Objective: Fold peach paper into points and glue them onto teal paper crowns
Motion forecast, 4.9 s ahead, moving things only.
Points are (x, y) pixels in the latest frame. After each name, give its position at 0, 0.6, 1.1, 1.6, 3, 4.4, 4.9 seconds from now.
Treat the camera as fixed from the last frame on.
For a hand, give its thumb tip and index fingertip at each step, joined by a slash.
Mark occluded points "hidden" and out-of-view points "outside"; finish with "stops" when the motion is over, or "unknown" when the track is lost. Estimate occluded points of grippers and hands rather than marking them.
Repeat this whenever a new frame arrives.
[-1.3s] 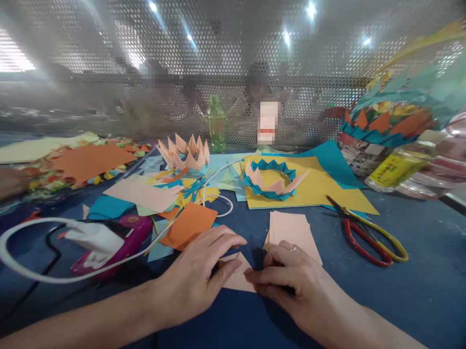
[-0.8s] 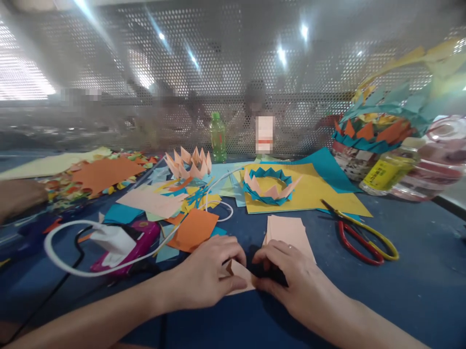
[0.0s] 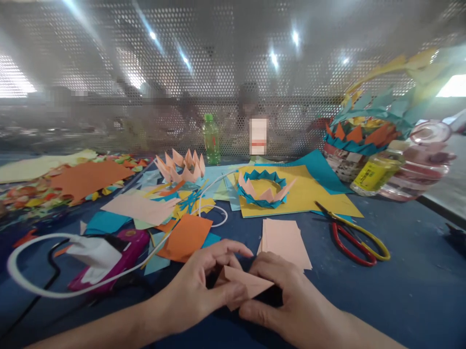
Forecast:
folded peach paper piece: (246, 285) (242, 286) (243, 281) (243, 281) (243, 279) (246, 273) (245, 274)
left hand: (245, 286)/(248, 259) (245, 280)/(248, 259) (236, 267)/(237, 258) (231, 268)/(232, 275) (231, 295)/(240, 294) (237, 270)/(234, 286) (234, 269)/(233, 283)
right hand: (238, 309)/(248, 297) (256, 280)/(251, 286) (259, 278)/(252, 276) (265, 296)/(242, 272) (254, 282)/(261, 299) (260, 273)/(267, 291) (262, 280)/(261, 283)

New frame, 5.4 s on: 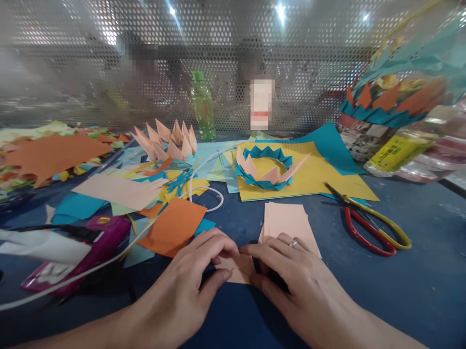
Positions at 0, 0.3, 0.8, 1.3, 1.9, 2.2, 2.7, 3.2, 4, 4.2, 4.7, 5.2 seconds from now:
folded peach paper piece: (239, 269) (240, 270) (235, 267) (236, 268) (235, 270) (234, 276) (232, 280) (230, 281) (229, 283) (229, 283) (228, 289) (227, 283)
left hand: (224, 264)/(234, 261) (218, 268)/(244, 267) (217, 304)/(245, 287) (216, 307)/(241, 281) (218, 303)/(239, 285) (221, 303)/(234, 296) (224, 312)/(234, 296) (225, 316)/(233, 300) (215, 317)/(239, 301) (221, 313)/(240, 298) (231, 336)/(242, 294) (219, 323)/(235, 310)
right hand: (263, 270)/(243, 258) (257, 269)/(243, 262) (255, 270)/(244, 266) (256, 249)/(241, 246) (256, 252)/(240, 252) (255, 254)/(240, 254) (252, 266)/(236, 261) (253, 264)/(242, 255) (258, 269)/(238, 257) (256, 271)/(240, 253) (253, 292)/(215, 284) (249, 298)/(226, 293)

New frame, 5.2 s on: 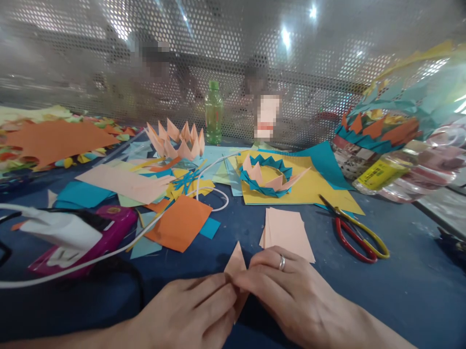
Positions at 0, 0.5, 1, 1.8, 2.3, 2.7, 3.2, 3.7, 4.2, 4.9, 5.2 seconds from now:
folded peach paper piece: (237, 274) (240, 282) (241, 285) (244, 283) (247, 287) (248, 287) (249, 288) (249, 287) (249, 283) (247, 283) (244, 281)
left hand: (235, 305)/(243, 299) (223, 342)/(238, 332) (218, 305)/(246, 295) (235, 284)/(251, 308) (235, 286)/(247, 310) (240, 287)/(245, 305) (232, 287)/(238, 300) (241, 290)/(236, 302) (240, 291)/(235, 303) (243, 288)/(231, 293) (239, 284)/(227, 289)
right hand: (257, 288)/(234, 284) (249, 289)/(247, 296) (247, 293)/(249, 295) (277, 293)/(254, 323) (280, 299)/(250, 319) (275, 312)/(256, 331) (277, 316)/(260, 334) (276, 314)/(257, 328) (277, 311)/(250, 320) (262, 321)/(255, 336) (260, 323)/(254, 334)

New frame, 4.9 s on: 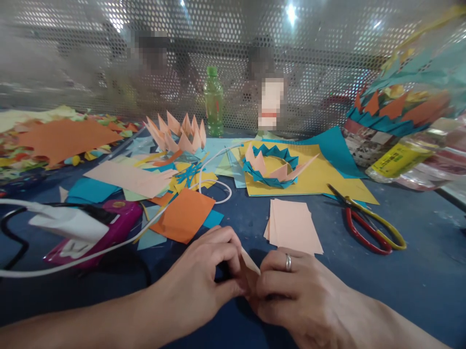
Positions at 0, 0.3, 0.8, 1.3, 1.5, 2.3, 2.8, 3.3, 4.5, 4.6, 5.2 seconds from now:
left hand: (246, 278)/(234, 284) (242, 274)/(230, 279) (234, 267)/(234, 268) (227, 260)/(230, 259) (228, 259)/(234, 268) (223, 300)/(250, 305) (231, 306)/(244, 307) (218, 298)/(251, 295) (215, 274)/(243, 280) (215, 272)/(242, 277) (214, 289)/(244, 312)
right hand: (264, 312)/(257, 325) (262, 313)/(256, 322) (267, 313)/(258, 326) (270, 317)/(261, 329) (285, 277)/(261, 287) (261, 277)/(250, 276) (260, 264)/(253, 280) (271, 276)/(249, 277) (267, 291)/(248, 289) (262, 298)/(247, 286) (261, 277)/(256, 290)

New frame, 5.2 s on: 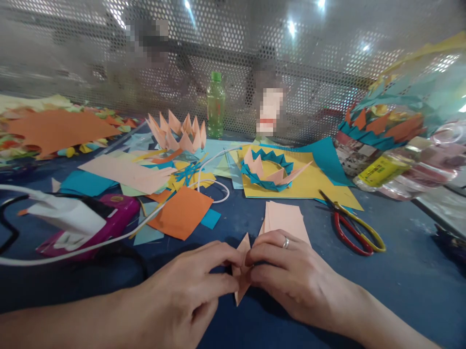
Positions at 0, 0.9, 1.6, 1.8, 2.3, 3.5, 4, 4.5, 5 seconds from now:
left hand: (213, 282)/(241, 304) (214, 327)/(237, 313) (216, 320)/(233, 317) (219, 314)/(242, 307) (241, 321)/(243, 305) (232, 311)/(235, 309) unknown
right hand: (257, 272)/(252, 285) (248, 265)/(251, 276) (253, 267)/(254, 278) (251, 266)/(252, 276) (251, 266)/(252, 276) (252, 260)/(253, 265) (249, 260)/(253, 263) (252, 258)/(255, 265) (267, 247)/(264, 248)

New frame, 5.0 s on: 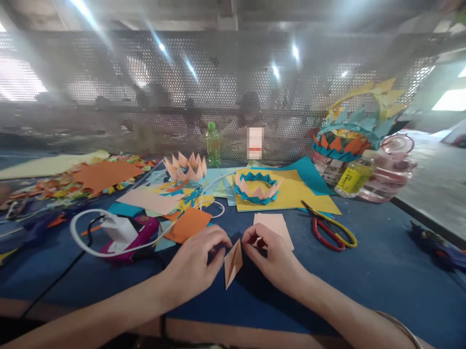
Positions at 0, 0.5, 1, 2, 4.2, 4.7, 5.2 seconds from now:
folded peach paper piece: (233, 264) (234, 262) (233, 251) (245, 214) (224, 204) (218, 203) (222, 204)
blue hot glue gun: (438, 247) (438, 247) (438, 247) (438, 247) (360, 209) (258, 213) (257, 223)
left hand: (222, 247)/(230, 250) (238, 270)/(240, 238) (242, 254)/(233, 249) (250, 215)/(248, 218) (229, 195)/(228, 202) (221, 193)/(218, 204) (224, 197)/(222, 206)
right hand: (248, 244)/(246, 245) (254, 240)/(249, 238) (253, 228)/(249, 231) (250, 225)/(250, 239) (346, 216)/(346, 208) (252, 227)/(252, 222) (252, 232)/(253, 232)

